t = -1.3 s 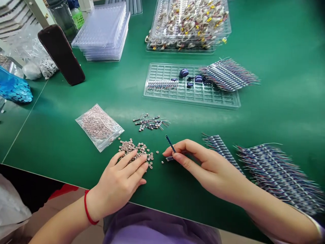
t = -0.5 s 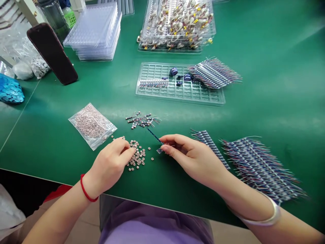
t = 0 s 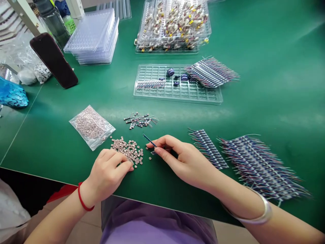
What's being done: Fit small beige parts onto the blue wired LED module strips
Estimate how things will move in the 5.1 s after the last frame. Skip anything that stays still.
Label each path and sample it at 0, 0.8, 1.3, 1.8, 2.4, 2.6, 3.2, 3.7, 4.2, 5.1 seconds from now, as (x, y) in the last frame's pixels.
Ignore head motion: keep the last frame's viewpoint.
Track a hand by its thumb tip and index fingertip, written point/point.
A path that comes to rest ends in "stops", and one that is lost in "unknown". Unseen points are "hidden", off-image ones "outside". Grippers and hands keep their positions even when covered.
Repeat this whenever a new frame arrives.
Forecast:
thin blue circuit board strip: (150, 142) (154, 132) (155, 133) (152, 136) (153, 135) (151, 136) (141, 141) (143, 144) stops
pile of small beige parts: (127, 150) (136, 156) (135, 155) (135, 155) (126, 152) stops
left hand: (130, 164)/(130, 168) (145, 159)/(143, 149) (146, 161)/(146, 148) (147, 162)/(145, 150) (116, 119)/(117, 118) (99, 105)/(100, 107) (131, 133)/(131, 132) (112, 111)/(113, 115) (112, 110)/(112, 111) (114, 110)/(114, 112)
right hand: (155, 148)/(155, 153) (160, 141)/(160, 144) (160, 144)/(160, 145) (162, 143)/(158, 143) (160, 143)/(162, 148) (156, 145)/(156, 150) (151, 146)/(154, 150) (154, 148)/(155, 154) (156, 148)/(157, 155) (156, 149)/(158, 155)

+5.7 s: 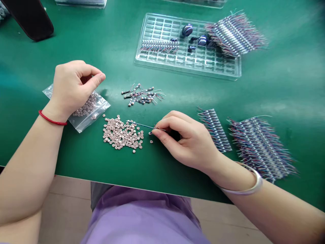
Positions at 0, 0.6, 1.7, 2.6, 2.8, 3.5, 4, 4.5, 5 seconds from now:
thin blue circuit board strip: (143, 125) (142, 131) (141, 130) (156, 113) (164, 103) (144, 128) (145, 129) (147, 125) (146, 126)
left hand: (105, 78)/(104, 80) (105, 78)/(105, 81) (106, 79)/(107, 83) (160, 128)/(160, 129) (154, 115)/(154, 118) (117, 86)/(118, 90) (105, 75)/(107, 81) stops
right hand: (157, 130)/(158, 138) (157, 132)/(154, 140) (156, 131)/(153, 139) (168, 126)/(170, 131) (173, 120)/(175, 123) (157, 135)/(160, 142) (156, 138)/(158, 145) (156, 136)/(159, 144) (154, 137)/(160, 147)

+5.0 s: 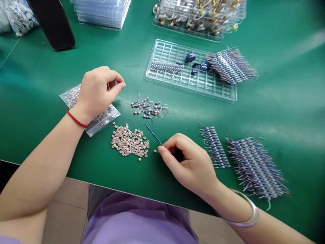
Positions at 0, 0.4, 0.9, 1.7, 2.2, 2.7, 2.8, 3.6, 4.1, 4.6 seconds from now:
thin blue circuit board strip: (154, 136) (154, 136) (154, 136) (153, 135) (152, 135) (153, 135) (153, 136) (150, 144) stops
left hand: (123, 85)/(123, 90) (126, 85)/(122, 88) (126, 86)/(124, 89) (125, 85)/(123, 89) (156, 173)/(156, 156) (157, 173)/(155, 153) (157, 173)/(155, 153) (125, 143)/(126, 140) (85, 72)/(78, 64) (79, 62)/(64, 67)

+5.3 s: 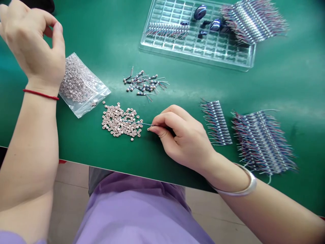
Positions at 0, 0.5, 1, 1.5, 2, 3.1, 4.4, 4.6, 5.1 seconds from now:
thin blue circuit board strip: (140, 123) (140, 126) (133, 131) (144, 118) (180, 163) (188, 99) outside outside outside
narrow blue wired LED module strip: (217, 123) (217, 123) (217, 123) (217, 123) (217, 123) (217, 123) (192, 121) (194, 124) (202, 132)
right hand: (155, 124)/(155, 134) (154, 126)/(151, 135) (152, 126)/(148, 137) (155, 126)/(157, 134) (188, 187)/(174, 171) (188, 139)/(166, 130) (202, 126)/(185, 110) (207, 127)/(194, 113) (249, 134)/(210, 116)

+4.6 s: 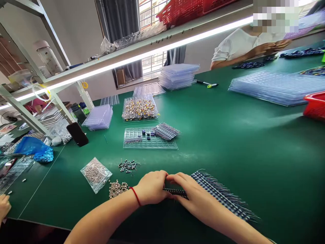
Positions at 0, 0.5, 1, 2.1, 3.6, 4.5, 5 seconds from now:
narrow blue wired LED module strip: (175, 192) (164, 195) (154, 202) (153, 205) (145, 215) (149, 189) (155, 195)
pile of small beige parts: (118, 190) (118, 190) (118, 190) (118, 190) (118, 190) (121, 192) (127, 190)
left hand: (174, 200)/(171, 182) (165, 198)/(158, 193) (149, 211)/(148, 205) (143, 216)/(140, 210) (142, 211)/(143, 216) (148, 232)/(137, 195) (149, 235)/(139, 194)
right hand: (176, 193)/(164, 184) (166, 192)/(163, 185) (162, 198)/(162, 200) (162, 198)/(161, 200) (164, 207)/(153, 197) (137, 180)/(144, 183) (147, 186)/(148, 191)

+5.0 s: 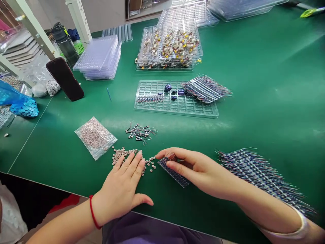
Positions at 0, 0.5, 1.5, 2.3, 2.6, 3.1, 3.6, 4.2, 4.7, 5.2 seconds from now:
narrow blue wired LED module strip: (174, 171) (183, 170) (185, 163) (186, 170) (190, 169) (192, 168) (191, 165) (182, 166) (182, 155) (189, 159)
pile of small beige parts: (132, 161) (135, 161) (143, 162) (138, 162) (147, 162) (144, 158) (144, 158) (139, 162) stops
left hand: (154, 205)/(144, 162) (157, 195)/(148, 158) (157, 181)/(159, 157) (139, 137)/(135, 138) (160, 179)/(158, 158) (163, 183)/(161, 163) (165, 183)/(165, 161) (167, 164)/(165, 165) (160, 153)/(159, 156) (137, 129)/(138, 129)
right hand: (165, 162)/(159, 163) (173, 158)/(170, 164) (176, 158)/(175, 163) (169, 159)/(175, 166) (171, 158)/(176, 164) (174, 155)/(174, 159) (178, 155)/(175, 158) (175, 162)/(174, 169) (167, 155)/(166, 150) (175, 156)/(176, 163)

